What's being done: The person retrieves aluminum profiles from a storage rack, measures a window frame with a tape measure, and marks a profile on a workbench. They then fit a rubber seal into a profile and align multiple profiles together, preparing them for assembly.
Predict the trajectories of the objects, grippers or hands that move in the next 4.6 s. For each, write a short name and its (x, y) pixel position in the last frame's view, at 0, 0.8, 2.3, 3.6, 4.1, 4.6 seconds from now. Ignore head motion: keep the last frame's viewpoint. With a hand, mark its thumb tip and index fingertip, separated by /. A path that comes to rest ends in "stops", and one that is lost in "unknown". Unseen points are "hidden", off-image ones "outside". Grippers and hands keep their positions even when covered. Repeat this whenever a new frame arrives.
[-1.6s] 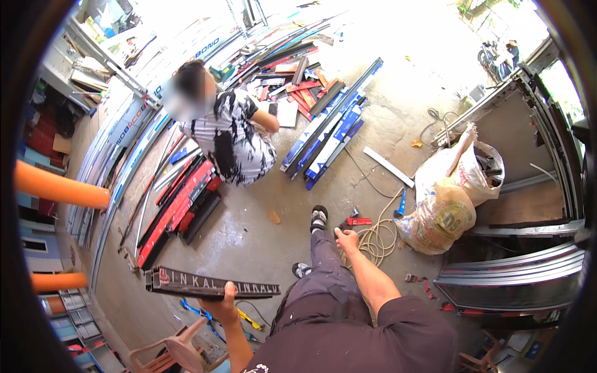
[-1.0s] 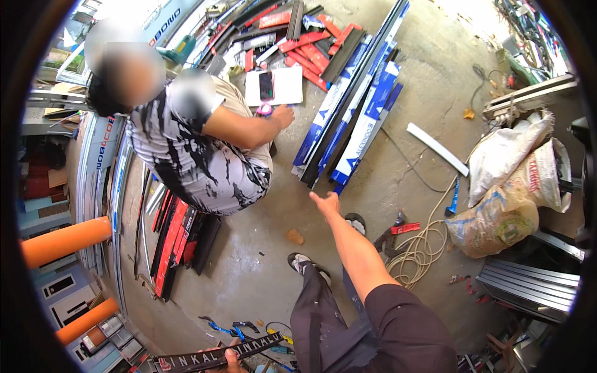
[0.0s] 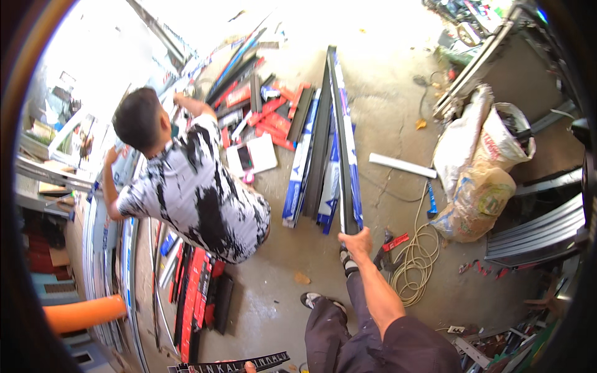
bundle of short black INKALUM profiles: (231, 366) outside hidden hidden hidden hidden
long black profiles with blue-and-white film: (345, 149) (459, 299) (366, 345) (442, 331) (438, 320) (431, 321)
left hand: (247, 362)/(230, 361) outside unknown
right hand: (341, 236)/(360, 231) (426, 366)/(441, 353) unknown

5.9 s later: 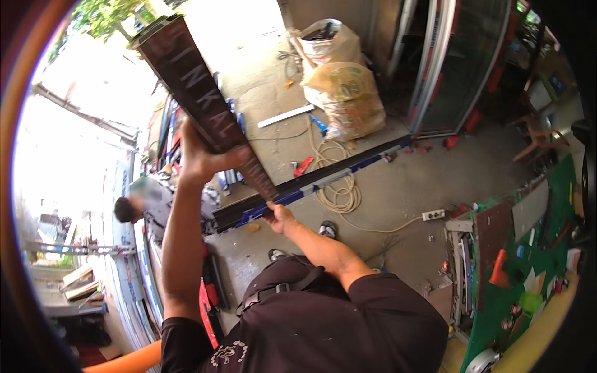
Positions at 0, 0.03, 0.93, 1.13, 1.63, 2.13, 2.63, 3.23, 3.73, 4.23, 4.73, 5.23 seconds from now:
bundle of short black INKALUM profiles: (217, 123) (221, 122) (222, 117) (194, 129) (180, 225) (223, 238) (225, 229) (223, 213) (310, 141) (358, 126) (349, 123) (353, 127)
long black profiles with blue-and-white film: (312, 184) (311, 183) (307, 184) (310, 183) (308, 181) (302, 183) (303, 181) (291, 172) (291, 172) (290, 171) (288, 177) (290, 177)
left hand: (247, 149)/(235, 115) (248, 149)/(236, 114) (245, 156)/(232, 106) (220, 153)/(200, 100) (143, 235)/(145, 221) (201, 241)/(200, 227) (207, 230)/(204, 219) (206, 217)/(203, 205) (197, 225)/(202, 202) (206, 211)/(203, 199) (209, 216)/(205, 205) (210, 217)/(206, 206)
right hand: (268, 201)/(265, 201) (268, 200)/(265, 201) (269, 200)/(266, 200) (268, 200)/(265, 201) (267, 197)/(265, 197) (275, 198)/(269, 202) (292, 210)/(287, 213) (247, 206)/(240, 207) (357, 145)/(343, 124) (380, 135)/(370, 102) (359, 141)/(351, 106) (362, 146)/(354, 108)

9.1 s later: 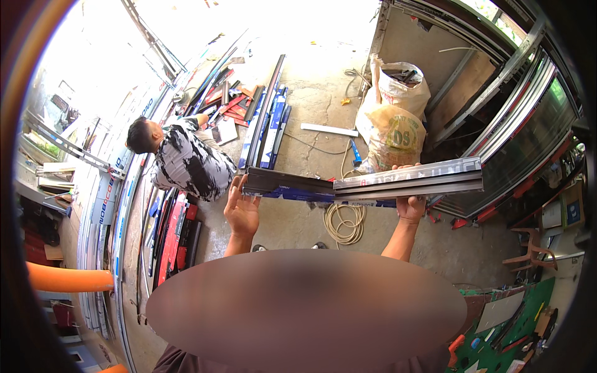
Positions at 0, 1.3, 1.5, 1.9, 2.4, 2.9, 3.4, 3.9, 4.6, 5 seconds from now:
bundle of short black INKALUM profiles: (409, 181) (425, 212) (418, 209) (413, 223) (442, 253) (467, 297) (491, 284) (513, 287) (531, 288) (514, 274)
long black profiles with blue-and-white film: (331, 191) (329, 224) (329, 223) (319, 202) (336, 172) (449, 122) (484, 94) (448, 98) (500, 106) hidden
left hand: (233, 189)/(236, 176) (240, 221)/(235, 232) (245, 226)/(239, 235) (254, 212)/(254, 218) (255, 155)/(257, 154) (395, 30)/(399, 34) (497, 7)/(491, 13) (465, 33)/(455, 22) (515, 227)/(506, 240) (529, 241)/(525, 251)
right hand: (411, 201)/(416, 163) (426, 225)/(435, 198) (419, 210)/(429, 199) (427, 213)/(431, 209) (454, 258)/(460, 253) (471, 305)/(472, 310) (497, 282)/(501, 289) (518, 277)/(524, 282) (541, 272)/(541, 284) (541, 253)/(544, 266)

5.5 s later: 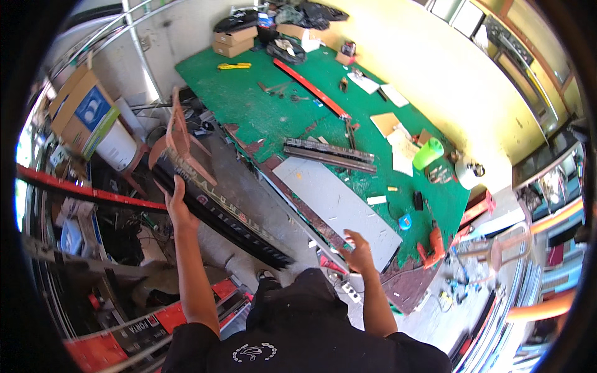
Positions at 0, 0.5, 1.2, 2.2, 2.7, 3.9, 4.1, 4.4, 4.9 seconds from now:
bundle of short black INKALUM profiles: (216, 213) (303, 166) (299, 156) stops
short black profile with lettered film: (330, 150) (330, 150) (330, 150) (330, 150) (329, 155) (367, 109) (371, 105) (362, 112) (358, 109)
short plain black profile: (328, 159) (328, 159) (328, 159) (328, 159) (328, 159) (384, 114) (383, 113) (382, 116) (376, 109)
left hand: (183, 177)/(187, 171) (315, 186)/(315, 181) (318, 203)/(320, 201) (323, 193)/(330, 182) (321, 160)/(320, 152) (366, 115)/(367, 115) (367, 117)/(368, 110) (362, 114)/(364, 101) (363, 111)/(366, 106)
right hand: (337, 250)/(343, 232) (331, 211)/(344, 201) (330, 206)/(332, 211) (328, 211)/(332, 216) (336, 182)/(348, 167) (383, 129)/(378, 126) (383, 128)/(378, 126) (387, 124)/(377, 124) (380, 114)/(372, 114)

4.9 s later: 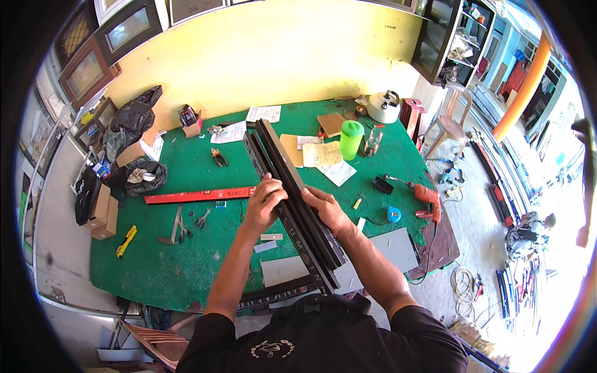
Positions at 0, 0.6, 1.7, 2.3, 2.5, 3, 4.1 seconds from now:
short black profile with lettered film: (283, 210) (287, 203) (289, 220) (275, 266) stops
short plain black profile: (300, 194) (301, 197) (296, 226) (278, 275) stops
left hand: (283, 199)/(283, 196) (282, 188)/(285, 184) (291, 237)/(291, 212) (271, 282)/(277, 260) (272, 282)/(279, 260) (273, 282)/(279, 261) (285, 271)/(280, 259)
right hand: (306, 189)/(294, 192) (305, 204)/(304, 189) (317, 249)/(331, 228) (354, 291)/(363, 286) (349, 292)/(357, 287) (345, 293)/(353, 289) (327, 276)/(333, 258)

